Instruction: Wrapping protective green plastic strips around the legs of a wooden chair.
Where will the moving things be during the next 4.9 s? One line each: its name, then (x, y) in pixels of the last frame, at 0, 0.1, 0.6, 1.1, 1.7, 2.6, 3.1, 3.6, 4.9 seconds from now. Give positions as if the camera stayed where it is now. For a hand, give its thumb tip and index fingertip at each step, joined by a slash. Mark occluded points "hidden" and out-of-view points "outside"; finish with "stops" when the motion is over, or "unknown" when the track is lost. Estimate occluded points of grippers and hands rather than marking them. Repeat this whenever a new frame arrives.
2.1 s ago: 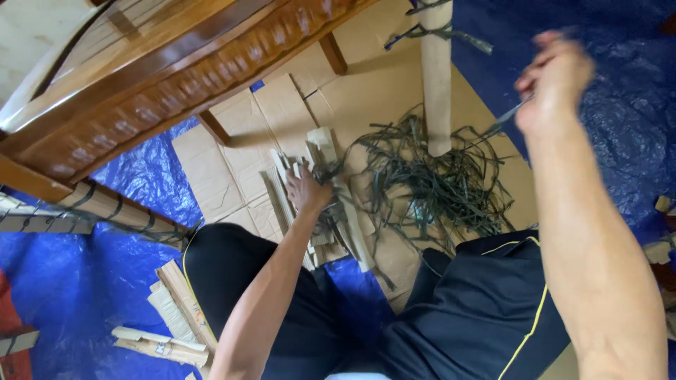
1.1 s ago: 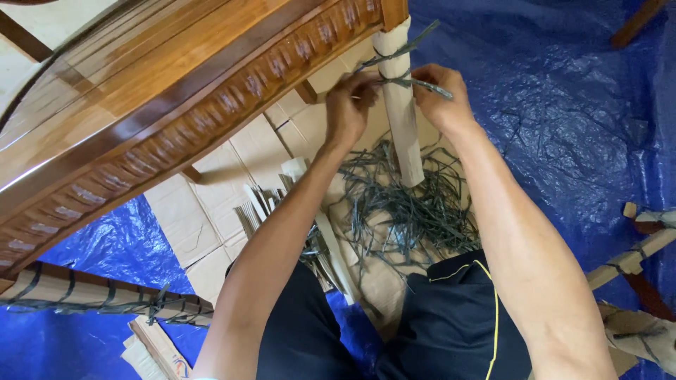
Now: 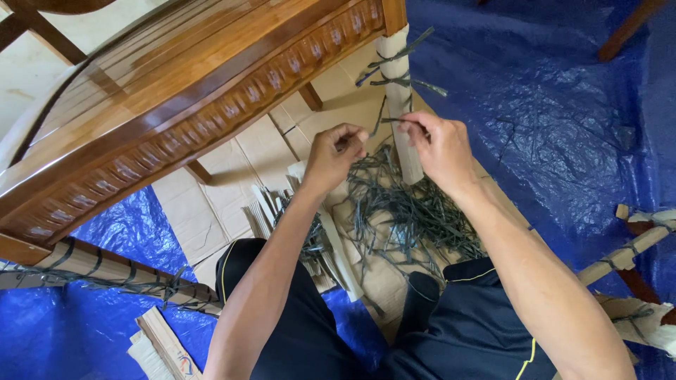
green plastic strip: (384, 119) (386, 118) (390, 112) (403, 108) (401, 104) (409, 102) stops
left hand: (364, 134)/(366, 137) (371, 138)/(373, 140) (388, 124)/(388, 126) (393, 113)/(388, 111) (362, 103)/(372, 100) (369, 95)/(376, 102) (392, 106)/(394, 113) (394, 110)/(399, 113) (391, 116)/(391, 115)
right hand: (408, 125)/(401, 121) (405, 125)/(401, 118) (389, 128)/(384, 120) (405, 118)/(409, 114) (429, 113)/(436, 113) (417, 110)/(416, 115) (411, 117)/(406, 117) (398, 129)/(391, 132) (409, 103)/(399, 116)

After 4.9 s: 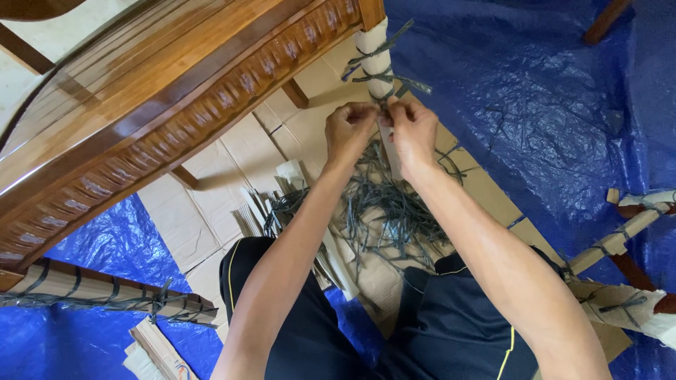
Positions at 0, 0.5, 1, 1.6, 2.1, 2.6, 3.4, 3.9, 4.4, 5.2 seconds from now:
bundle of green plastic strips: (285, 209) (285, 209) (285, 209) (285, 209) (285, 209) (285, 209) (311, 165) (323, 158) (325, 155) (339, 155)
left hand: (375, 110)/(375, 109) (375, 111)/(374, 110) (373, 111)/(372, 101) (368, 101)/(363, 99) (352, 99)/(348, 94) (278, 188)/(261, 179) (310, 178)/(313, 174) (330, 179)/(334, 166) (331, 180)/(333, 169) (325, 184)/(327, 170)
right hand: (392, 97)/(383, 110) (391, 101)/(392, 104) (396, 108)/(392, 101) (398, 107)/(396, 102) (422, 112)/(417, 109) (380, 161)/(396, 159) (370, 164)/(378, 160) (385, 129)/(386, 132) (390, 126)/(387, 132) (388, 119)/(387, 131)

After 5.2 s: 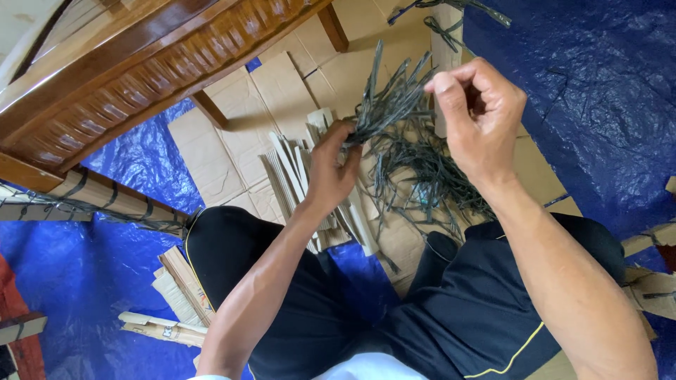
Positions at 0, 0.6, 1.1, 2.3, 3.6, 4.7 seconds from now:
green plastic strip: hidden hidden (415, 85) (458, 75) (422, 90) (423, 84)
bundle of green plastic strips: (378, 111) (376, 113) (385, 129) (396, 161) stops
left hand: (355, 146)/(359, 130) (357, 150)/(361, 135) (379, 153)/(374, 143) (397, 78)/(410, 52) (405, 111)/(408, 107) (417, 91)/(415, 83)
right hand: (439, 74)/(435, 90) (394, 108)/(393, 105) (404, 92)/(403, 101) (456, 65)/(454, 66) (429, 112)/(431, 104) (436, 97)/(430, 87)

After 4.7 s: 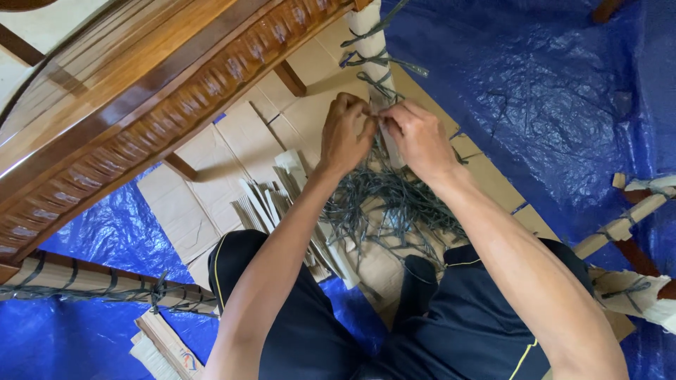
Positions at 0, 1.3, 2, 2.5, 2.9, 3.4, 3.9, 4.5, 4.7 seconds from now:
green plastic strip: (375, 114) (378, 113) (375, 109) (391, 99) (392, 103) (384, 100) (385, 102) stops
left hand: (372, 120)/(369, 113) (372, 114)/(372, 105) (379, 115)/(383, 116) (347, 94)/(357, 96) (346, 92)/(358, 93) (346, 96)/(357, 97) (376, 97)/(370, 93) (378, 105)/(378, 103) (381, 105)/(384, 105)
right hand: (388, 125)/(381, 117) (389, 125)/(391, 118) (388, 123)/(392, 115) (426, 101)/(431, 102) (415, 145)/(432, 137) (393, 107)/(409, 98) (402, 108)/(398, 109) (398, 112)/(389, 114) (389, 121)/(379, 122)

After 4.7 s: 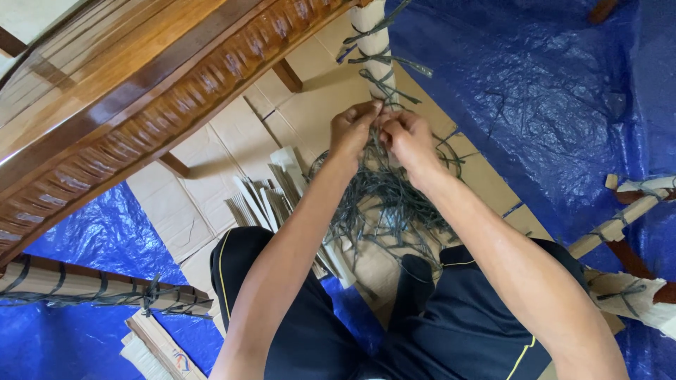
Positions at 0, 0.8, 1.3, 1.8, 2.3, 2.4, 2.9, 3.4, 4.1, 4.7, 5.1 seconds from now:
bundle of green plastic strips: (359, 190) (359, 190) (359, 190) (359, 190) (359, 190) (359, 190) (359, 190) (359, 190) (359, 190) (343, 173) (346, 166)
left hand: (379, 105)/(382, 105) (378, 108)/(384, 107) (380, 111)/(380, 107) (379, 110)/(374, 103) (373, 104)/(370, 102) (372, 103)/(369, 101) (370, 104)/(368, 95) (360, 100)/(353, 97) (308, 149)/(303, 142) (366, 207)/(364, 188) (348, 179)/(343, 175)
right hand: (387, 121)/(377, 122) (385, 119)/(384, 115) (392, 105)/(391, 103) (394, 100)/(393, 101) (400, 100)/(398, 104) (401, 103)/(398, 104) (406, 100)/(402, 99) (414, 104)/(411, 107) (374, 140)/(379, 137) (376, 152)/(380, 149) (382, 142)/(387, 143)

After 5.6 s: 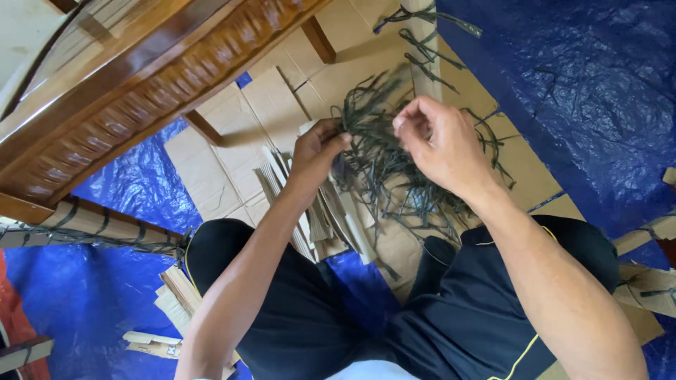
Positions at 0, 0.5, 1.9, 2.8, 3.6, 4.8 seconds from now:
green plastic strip: hidden hidden (407, 96) (514, 108) (410, 103) (397, 113)
bundle of green plastic strips: (364, 112) (328, 106) (374, 117) (321, 183) (303, 166) (303, 166)
left hand: (348, 137)/(349, 125) (357, 138)/(364, 129) (365, 148)/(368, 132) (326, 166)/(297, 151) (408, 102)/(411, 95) (371, 128)/(374, 128)
right hand: (402, 123)/(403, 126) (396, 123)/(397, 127) (402, 107)/(398, 108) (533, 41)/(527, 40) (437, 88)/(435, 85) (406, 135)/(409, 123)

